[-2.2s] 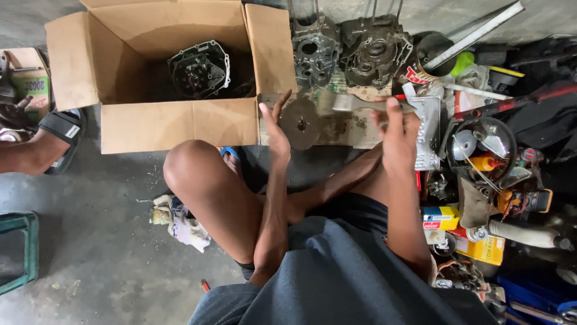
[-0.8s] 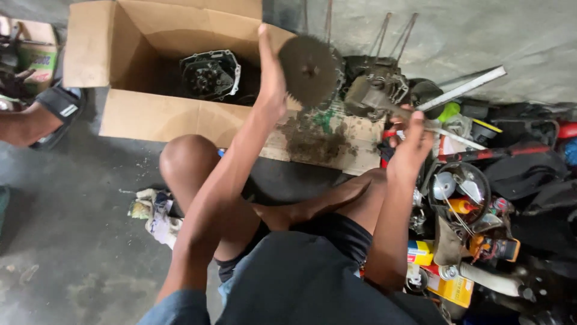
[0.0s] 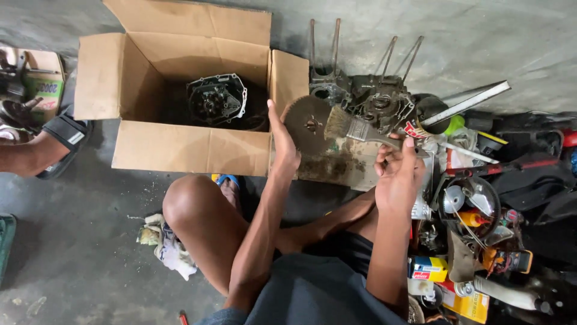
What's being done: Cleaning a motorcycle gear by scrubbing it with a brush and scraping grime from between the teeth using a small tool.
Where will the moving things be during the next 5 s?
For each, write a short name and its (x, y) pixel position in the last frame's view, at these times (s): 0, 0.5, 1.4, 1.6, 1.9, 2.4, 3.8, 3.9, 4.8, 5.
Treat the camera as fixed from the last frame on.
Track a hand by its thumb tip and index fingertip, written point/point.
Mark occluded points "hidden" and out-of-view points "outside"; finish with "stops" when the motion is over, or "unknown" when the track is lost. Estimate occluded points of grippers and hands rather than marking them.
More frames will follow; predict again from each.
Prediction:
dark toothed metal gear: (311, 125) (325, 112) (319, 117) (320, 123) (327, 129) (327, 130) (320, 123) (321, 124) (304, 108) (294, 106)
flat paintbrush: (365, 133) (386, 140) (367, 145) (390, 139) (368, 136) (384, 133) (346, 124) (368, 106) (311, 132) (315, 152)
left hand: (265, 90)/(288, 97) (294, 63)/(300, 76) (277, 76)/(289, 80) (278, 93)/(315, 95) (293, 83)/(309, 86) (288, 97)/(325, 99) (279, 92)/(301, 90) (281, 93)/(311, 89) (249, 88)/(301, 78) (239, 87)/(287, 77)
right hand: (412, 137)/(393, 135) (430, 152)/(411, 153) (409, 153)/(393, 150) (430, 156)/(414, 150) (409, 149)/(390, 143) (417, 154)/(405, 145) (365, 140)/(361, 120) (376, 121)/(373, 102) (319, 153)/(313, 132) (334, 177)/(324, 156)

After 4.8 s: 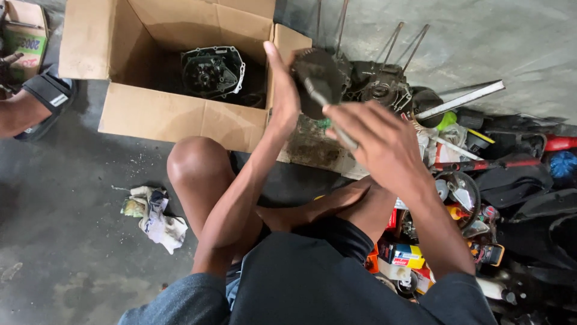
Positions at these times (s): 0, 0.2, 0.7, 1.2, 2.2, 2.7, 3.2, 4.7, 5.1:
dark toothed metal gear: (318, 84) (307, 82) (310, 85) (317, 86) (335, 99) (334, 104) (343, 113) (321, 102) (323, 102)
flat paintbrush: (326, 107) (329, 127) (325, 135) (401, 124) (401, 135) (423, 130) (374, 137) (409, 126) (405, 121)
left hand: (268, 53)/(317, 54) (255, 52)/(303, 51) (260, 54)/(308, 56) (271, 51)/(316, 56) (297, 58)/(324, 67) (292, 63)/(325, 73) (309, 69)/(351, 85) (287, 51)/(300, 63) (281, 65)/(317, 69)
right hand: (331, 130)/(329, 107) (344, 155)/(338, 131) (342, 170)/(329, 143) (418, 141)/(418, 125) (457, 147)/(429, 140) (455, 143)/(435, 137) (421, 141)/(399, 140) (440, 143)/(423, 136) (446, 145)/(425, 132)

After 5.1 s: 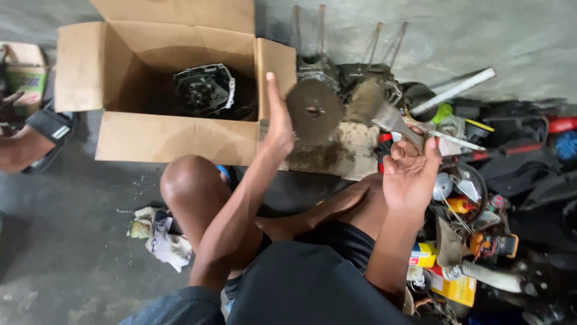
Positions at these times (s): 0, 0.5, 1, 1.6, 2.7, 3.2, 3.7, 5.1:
flat paintbrush: (395, 122) (352, 123) (363, 111) (356, 116) (367, 116) (390, 119) (364, 115) (351, 123)
left hand: (268, 81)/(305, 80) (272, 82)/(301, 82) (275, 77)/(299, 80) (277, 80)/(298, 80) (279, 79)/(320, 86) (277, 77)/(317, 82) (278, 77)/(309, 82) (283, 77)/(327, 86)
right hand: (437, 142)/(415, 131) (402, 137)/(375, 153) (399, 137)/(379, 150) (379, 144)/(367, 152) (384, 150)/(369, 155) (415, 160)/(391, 159) (376, 155)/(368, 168) (385, 156)/(370, 156)

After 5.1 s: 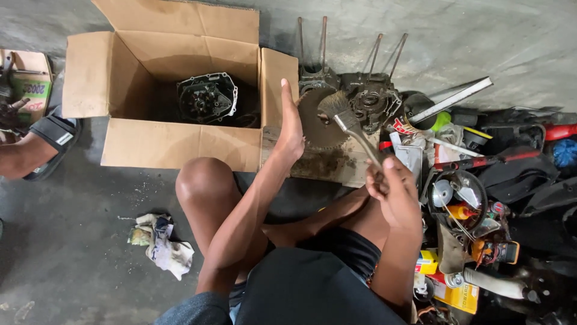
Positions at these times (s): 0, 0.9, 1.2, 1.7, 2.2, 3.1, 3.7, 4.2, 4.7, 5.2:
dark toothed metal gear: (324, 117) (325, 116) (325, 115) (324, 114) (321, 117) (318, 147) (320, 149) (316, 146) (330, 155) (329, 155)
flat paintbrush: (352, 127) (367, 123) (343, 128) (363, 116) (366, 128) (345, 136) (345, 139) (362, 131) (358, 133) (356, 137)
left hand: (285, 84)/(328, 92) (282, 84)/(322, 93) (281, 84)/(318, 85) (280, 84)/(321, 94) (283, 71)/(280, 84) (288, 96)/(300, 112) (282, 120)/(300, 124) (277, 111)/(300, 112) (300, 115)/(318, 121) (297, 118)/(322, 120)
right hand: (386, 160)/(371, 160) (386, 158)/(371, 151) (376, 156)/(367, 163) (379, 157)/(373, 164) (380, 165)/(369, 164) (377, 151)/(376, 146) (386, 151)/(372, 145) (404, 153)/(393, 141) (394, 156)/(385, 143) (393, 158)/(383, 146)

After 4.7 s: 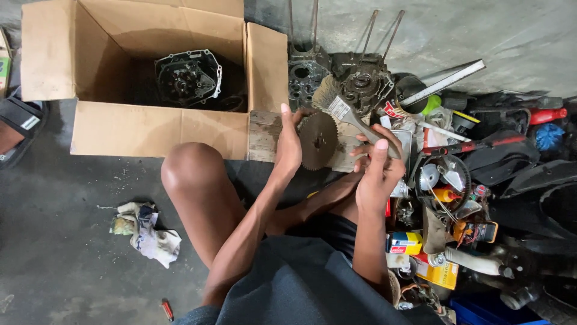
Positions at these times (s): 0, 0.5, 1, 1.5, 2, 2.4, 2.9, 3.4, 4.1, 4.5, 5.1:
dark toothed metal gear: (317, 141) (316, 140) (313, 141) (304, 137) (301, 133) (299, 133) (299, 135) (294, 127) (289, 131) (290, 139) (279, 140)
flat paintbrush: (348, 116) (346, 120) (348, 126) (346, 136) (335, 141) (331, 146) (334, 146) (331, 132) (327, 133) (339, 130) (345, 138)
left hand: (285, 96)/(305, 101) (281, 99)/(308, 101) (277, 98)/(303, 100) (264, 97)/(291, 97) (256, 98)/(281, 100) (254, 108)/(296, 106) (256, 94)/(285, 90) (249, 91)/(271, 97) (254, 81)/(267, 100) (253, 93)/(271, 108) (240, 107)/(261, 110)
right hand: (386, 142)/(377, 127) (385, 144)/(375, 130) (387, 147)/(375, 136) (388, 151)/(374, 143) (373, 157)/(362, 147) (364, 161)/(354, 151) (363, 161)/(351, 151) (372, 131)/(356, 130) (363, 132)/(347, 131) (381, 127)/(364, 127) (377, 133)/(362, 142)

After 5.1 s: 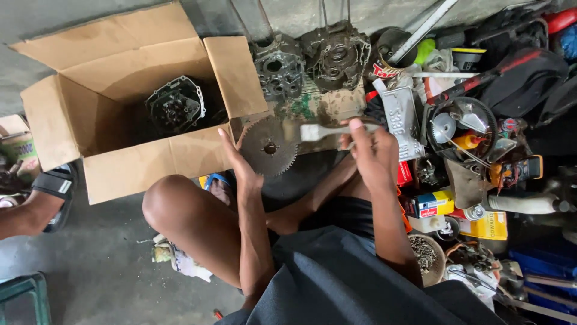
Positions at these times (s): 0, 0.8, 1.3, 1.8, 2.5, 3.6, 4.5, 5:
dark toothed metal gear: (269, 147) (265, 104) (279, 115) (275, 118) (273, 116) stops
flat paintbrush: (322, 132) (354, 98) (321, 118) (335, 114) (340, 121) (315, 131) stops
left hand: (218, 128)/(246, 122) (204, 84)/(254, 69) (219, 96)/(259, 79) (219, 96)/(273, 83) (216, 96)/(270, 81) (209, 100)/(268, 82) stops
right hand: (353, 119)/(342, 131) (403, 116)/(385, 109) (369, 116)/(351, 114) (380, 116)/(364, 113) (391, 121)/(391, 132) (355, 122)/(341, 124) (356, 122)/(347, 131) (359, 121)/(345, 134)

